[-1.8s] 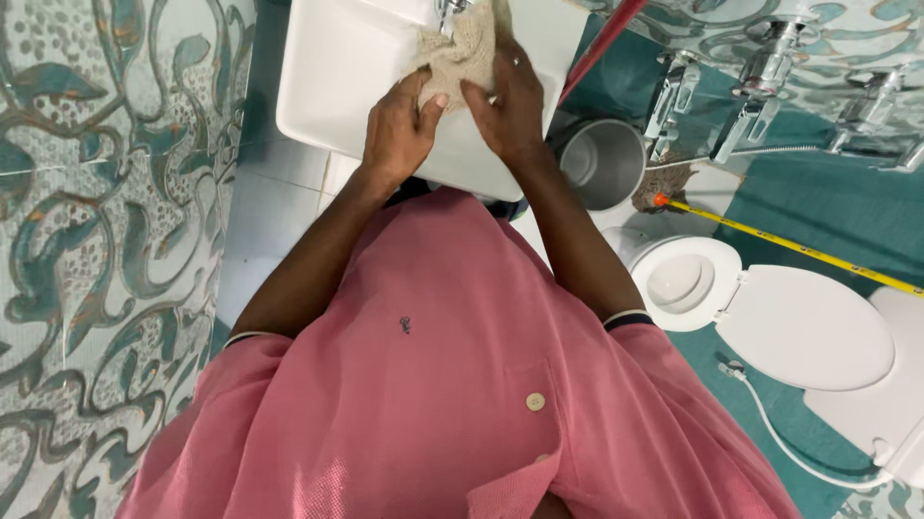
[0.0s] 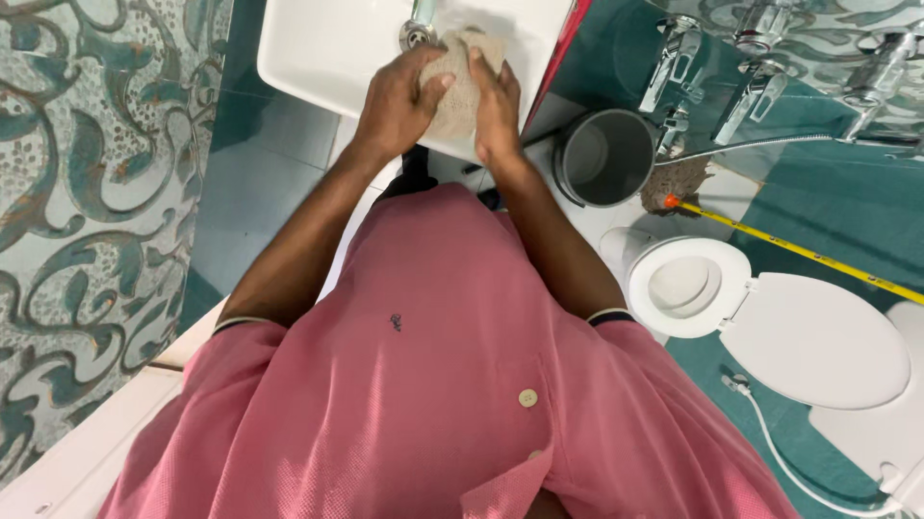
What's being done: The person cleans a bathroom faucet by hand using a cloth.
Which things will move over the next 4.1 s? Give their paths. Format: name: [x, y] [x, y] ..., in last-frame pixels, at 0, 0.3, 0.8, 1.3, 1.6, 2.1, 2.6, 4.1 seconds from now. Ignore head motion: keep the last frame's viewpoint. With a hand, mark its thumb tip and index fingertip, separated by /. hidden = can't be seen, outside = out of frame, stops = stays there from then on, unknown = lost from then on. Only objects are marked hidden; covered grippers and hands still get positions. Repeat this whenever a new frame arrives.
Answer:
beige woven cloth: [459, 79] [395, 24] [422, 58] [387, 4] [427, 39] [396, 31] [386, 51] [391, 92]
left hand: [450, 73]/[440, 47] [380, 5]/outside [405, 51]/[401, 40] [386, 11]/outside [407, 17]/[410, 13] [376, 55]/[373, 37] [374, 38]/[370, 27] [378, 96]/[372, 80]
right hand: [481, 52]/[479, 40] outside [418, 42]/[421, 42] unknown

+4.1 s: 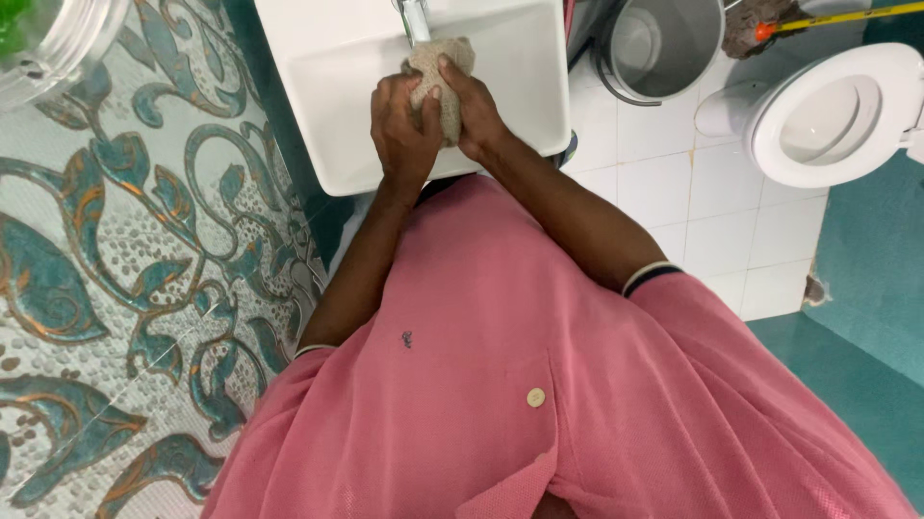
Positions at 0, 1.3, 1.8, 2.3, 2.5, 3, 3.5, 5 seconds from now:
beige woven cloth: [440, 79] outside outside outside outside outside outside outside
left hand: [432, 92]/[418, 80] outside outside outside outside outside outside outside
right hand: [444, 60]/[411, 67] outside outside unknown

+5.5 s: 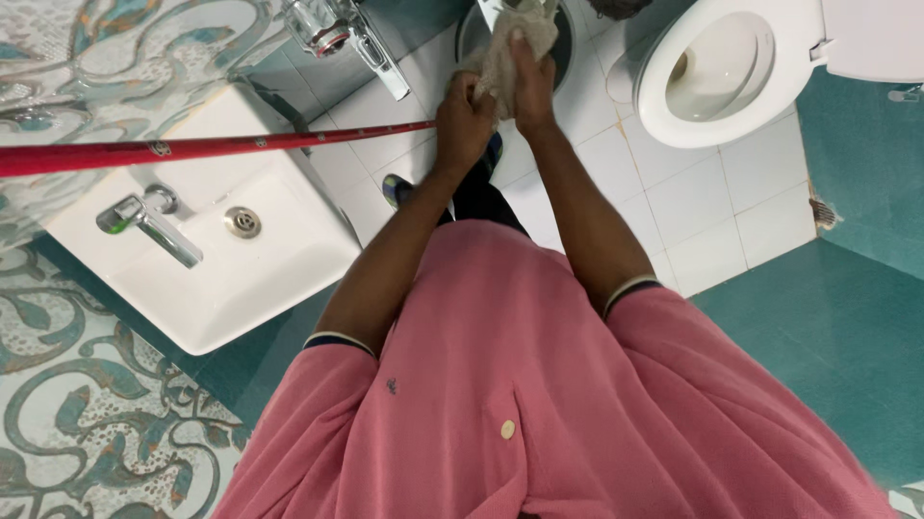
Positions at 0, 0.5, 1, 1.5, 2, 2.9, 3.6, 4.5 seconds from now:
beige woven cloth: [514, 52] [516, 51] [679, 7] outside outside outside outside outside
left hand: [491, 92]/[482, 80] [514, 99]/[504, 86] [612, 91]/[599, 72] outside [535, 1]/[518, 1] [505, 10]/outside [487, 56]/[430, 11] outside
right hand: [523, 32]/[506, 22] [549, 24]/[519, 15] outside outside outside outside outside outside

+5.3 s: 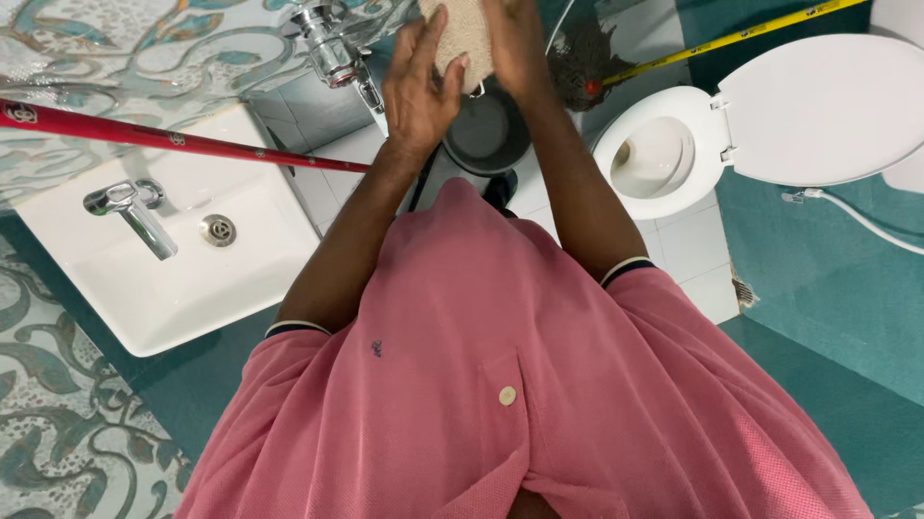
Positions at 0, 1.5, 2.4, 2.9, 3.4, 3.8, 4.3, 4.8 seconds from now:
beige woven cloth: [462, 40] [435, 55] [437, 69] [495, 33] [454, 27] [519, 96] [340, 74] [350, 61]
left hand: [459, 61]/[437, 12] [453, 78]/[438, 53] [455, 100]/[455, 66] [445, 107]/[434, 82] [454, 40]/[424, 4] [466, 155]/[456, 127] [353, 114]/[320, 88] [372, 116]/[351, 89]
right hand: outside [425, 49]/[453, 33] [481, 35]/[453, 41] [501, 35]/[495, 19] outside [508, 113]/[493, 92] [344, 15]/[330, 28] [359, 66]/[386, 50]

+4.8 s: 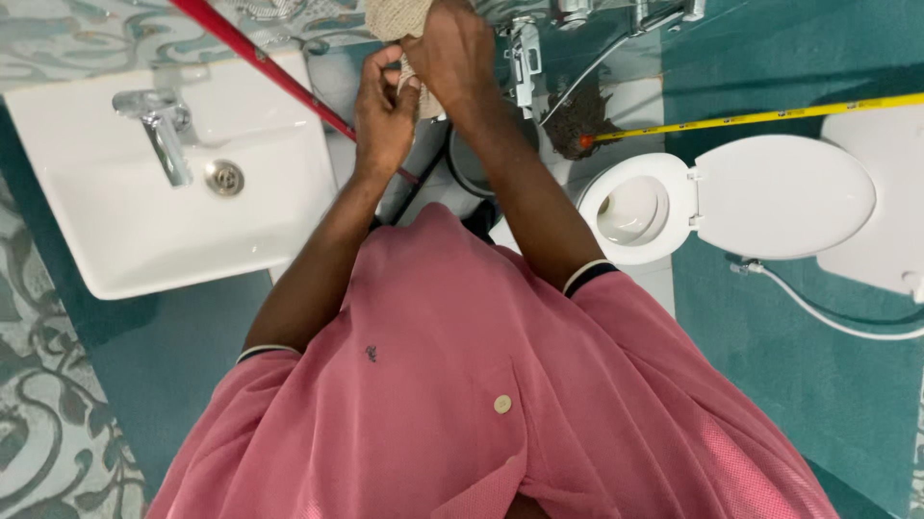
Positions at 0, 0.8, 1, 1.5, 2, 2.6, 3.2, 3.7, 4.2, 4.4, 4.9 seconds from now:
beige woven cloth: [401, 26] [573, 41] [517, 45] [528, 18] [516, 38] [399, 74] outside [8, 85] outside [120, 58] [125, 114]
left hand: [414, 83]/[399, 52] [525, 68]/[530, 30] [513, 63]/[518, 32] [507, 56]/[507, 21] [499, 45]/[497, 16] [277, 125]/[272, 109] outside [81, 89]/[77, 75] [68, 4]/outside [111, 90]/[106, 77] [129, 167]/[87, 131]
right hand: [406, 34]/[435, 25] [535, 51]/[531, 54] [530, 15]/[542, 15] outside unknown

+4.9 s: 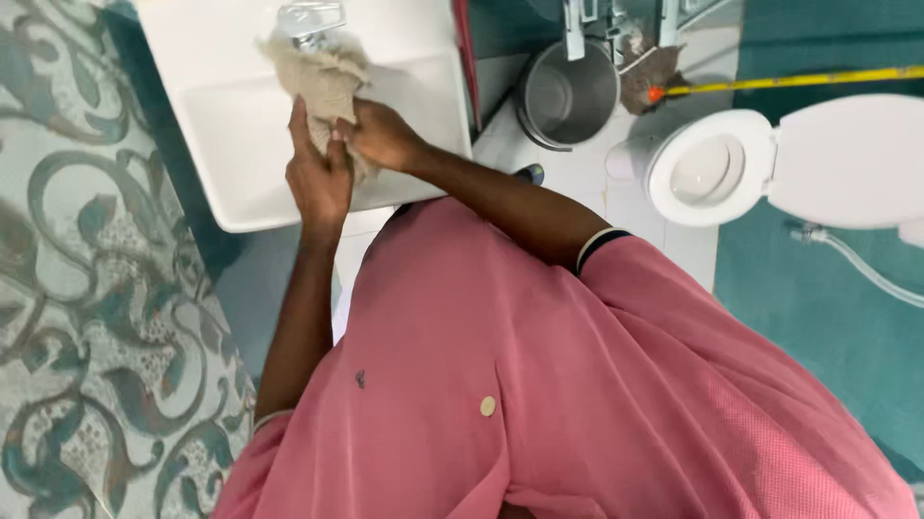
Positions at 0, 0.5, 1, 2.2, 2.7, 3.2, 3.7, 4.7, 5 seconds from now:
beige woven cloth: [323, 84] [456, 97] [459, 4] outside [515, 38] outside [559, 2] [492, 19] [559, 85]
left hand: [333, 135]/[297, 103] [448, 98]/[439, 105] outside [455, 10]/outside [502, 59]/[491, 34] [494, 4]/outside [535, 49]/[528, 15] [520, 75]/[482, 60] [571, 117]/[557, 114]
right hand: [335, 122]/[333, 108] [470, 90]/[453, 93] outside outside [529, 23]/[530, 12] outside [578, 7]/outside outside/[480, 6] [585, 62]/[561, 72]

